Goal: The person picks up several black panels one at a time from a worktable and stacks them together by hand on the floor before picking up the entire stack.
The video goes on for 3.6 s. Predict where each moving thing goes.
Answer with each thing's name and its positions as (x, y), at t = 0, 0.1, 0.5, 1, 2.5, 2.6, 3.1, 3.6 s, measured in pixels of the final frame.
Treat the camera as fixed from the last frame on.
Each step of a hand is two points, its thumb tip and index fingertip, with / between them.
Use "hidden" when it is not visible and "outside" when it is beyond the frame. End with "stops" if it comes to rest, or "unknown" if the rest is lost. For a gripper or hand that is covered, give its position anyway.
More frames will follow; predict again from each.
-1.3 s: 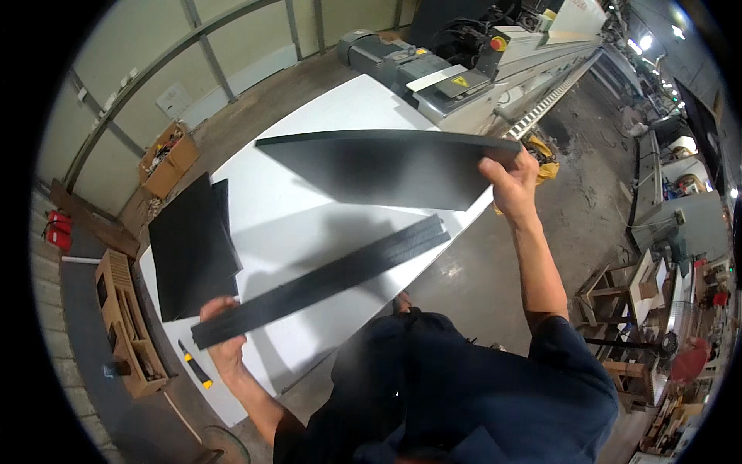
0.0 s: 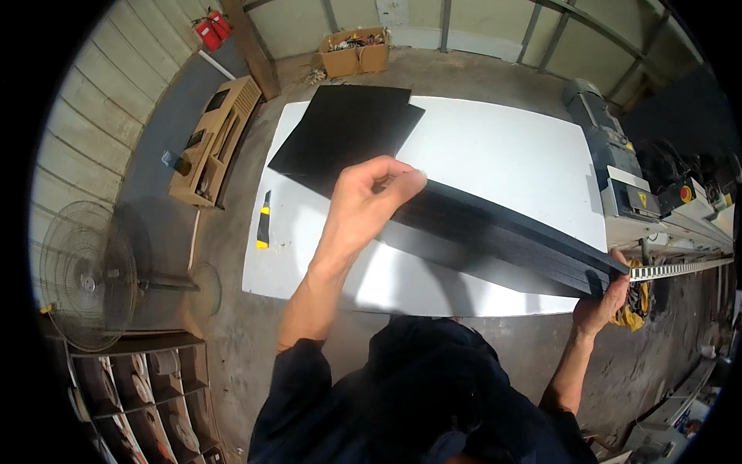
single black panel: (522, 223) (521, 226) (511, 227) (512, 227) (543, 179) (540, 194) (511, 214) (506, 219)
stack of black panels: (481, 246) (481, 246) (481, 246) (481, 246) (508, 249) (507, 250) (494, 244) (523, 253)
left hand: (408, 179)/(415, 174) (409, 178)/(418, 187) (395, 173)/(417, 184) (366, 170)/(392, 152) (421, 228)/(386, 163) (423, 232)/(395, 165) (419, 227)/(403, 173) (396, 217)/(397, 196)
right hand: (629, 286)/(614, 254) (624, 282)/(613, 259) (626, 284)/(609, 266) (625, 282)/(610, 263) (647, 222)/(639, 204) (636, 247)/(628, 227) (581, 272)/(574, 256) (588, 284)/(562, 267)

